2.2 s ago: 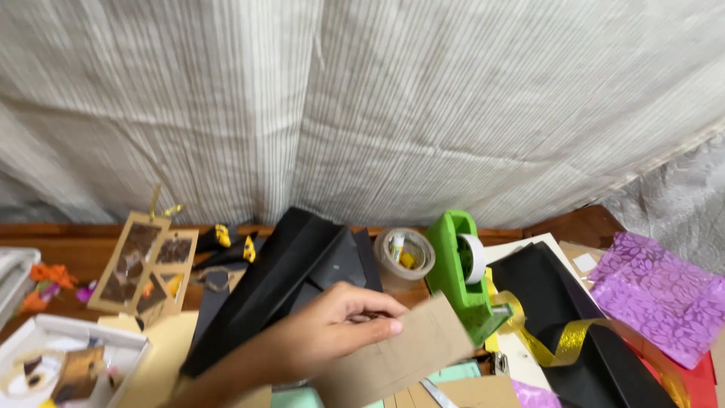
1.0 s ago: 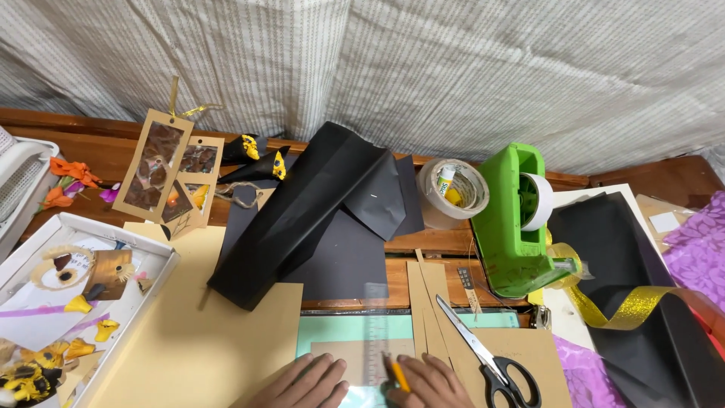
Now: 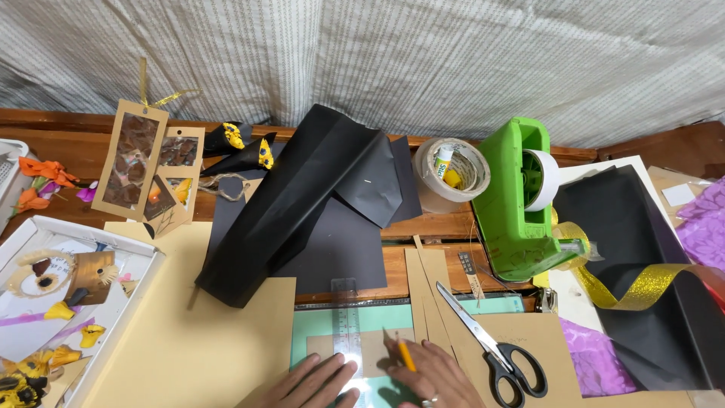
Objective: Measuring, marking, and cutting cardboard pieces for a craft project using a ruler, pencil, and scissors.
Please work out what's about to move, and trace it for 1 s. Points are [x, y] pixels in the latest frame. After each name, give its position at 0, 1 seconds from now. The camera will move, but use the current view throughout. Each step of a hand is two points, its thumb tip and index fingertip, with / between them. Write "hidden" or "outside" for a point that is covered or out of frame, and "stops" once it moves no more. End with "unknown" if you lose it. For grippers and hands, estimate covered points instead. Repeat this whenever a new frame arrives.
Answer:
yellow pencil: [406, 356] [414, 379]
right hand: [389, 396]/[377, 370] [390, 359]/[396, 372]

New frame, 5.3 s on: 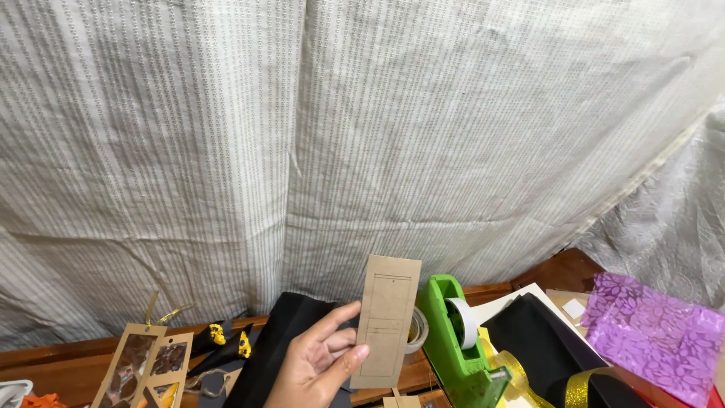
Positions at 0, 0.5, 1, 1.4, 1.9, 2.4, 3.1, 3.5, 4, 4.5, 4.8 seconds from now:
pencil-marked brown cardboard strip: [385, 322] [384, 322] [341, 316] [375, 346] [395, 355] [374, 335] [397, 343] [291, 279] [308, 283] [300, 282] [306, 289]
black-handled scissors: hidden hidden [493, 342] [499, 326] [498, 338] [483, 336] [479, 341] [378, 381] [379, 381] [371, 381] [369, 380]
left hand: [364, 349]/[364, 301] [363, 350]/[363, 301] [361, 341]/[355, 307] [391, 369]/[389, 349] [381, 347]/[372, 407] [382, 355]/[398, 373] [395, 365]/[397, 366] [297, 312]/[298, 302] [316, 318]/[316, 316] [310, 315]/[311, 312] [318, 322]/[315, 322]

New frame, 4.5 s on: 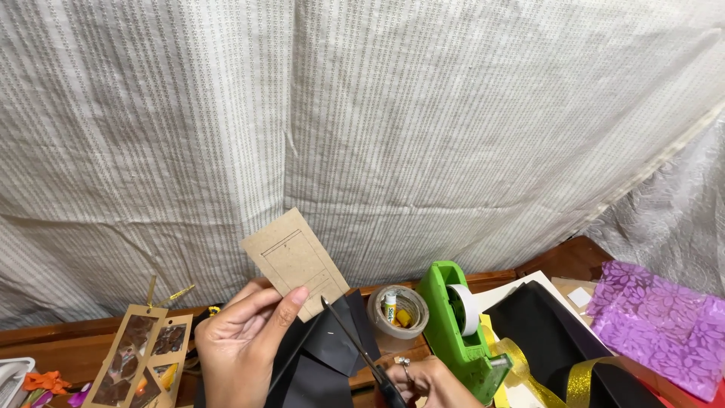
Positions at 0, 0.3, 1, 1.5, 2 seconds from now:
pencil-marked brown cardboard strip: [294, 263] [300, 270] [314, 275] [257, 277] [393, 341]
black-handled scissors: [369, 363] [366, 362] [366, 355] [392, 386] [464, 331]
left hand: [304, 297]/[305, 293] [311, 304]/[309, 303] [322, 306]/[325, 307] [272, 305]/[270, 309] [397, 386]/[404, 344]
right hand: [405, 381]/[410, 382] [396, 373]/[402, 379] [394, 372]/[391, 387] [389, 367]/[382, 391] [401, 366]/[403, 355]

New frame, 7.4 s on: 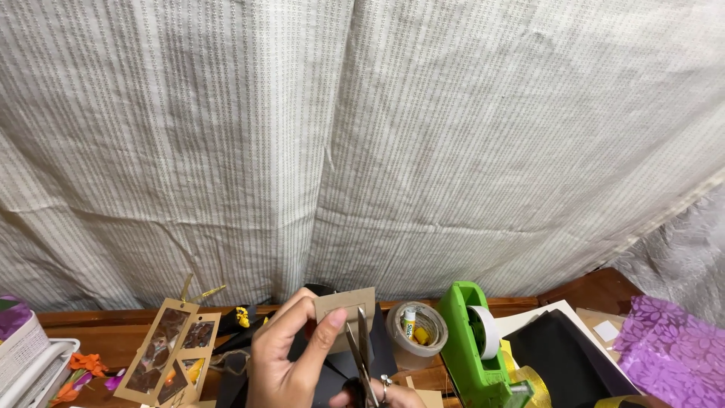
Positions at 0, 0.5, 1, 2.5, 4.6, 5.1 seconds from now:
pencil-marked brown cardboard strip: [348, 318] [360, 330] [374, 332] [386, 337] [396, 339] [358, 370]
left hand: [339, 314]/[325, 349] [340, 316]/[336, 346] [360, 331]/[338, 369] [376, 336]/[356, 375] [379, 344]/[372, 373] [360, 350]/[326, 373]

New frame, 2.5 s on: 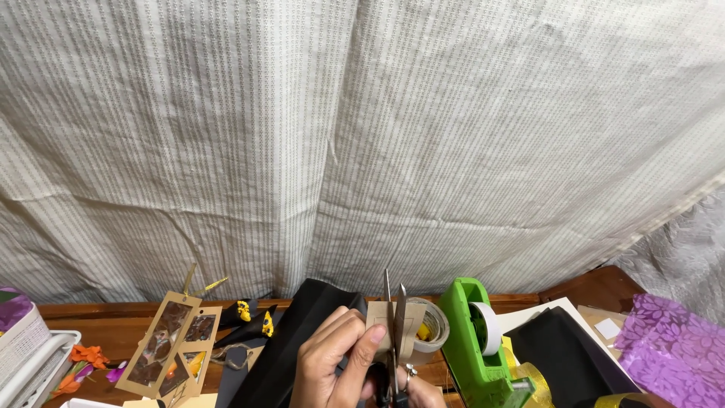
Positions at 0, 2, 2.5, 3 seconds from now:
pencil-marked brown cardboard strip: [389, 330] [399, 333] [360, 363] [365, 345]
black-handled scissors: [393, 354] [404, 353] [397, 366] [406, 361]
left hand: [379, 329]/[358, 368] [382, 337]/[374, 365] [362, 343]/[328, 365] [354, 321]/[353, 339]
right hand: [381, 374]/[362, 394] [384, 373]/[378, 400] outside/[407, 400] outside/[397, 405]

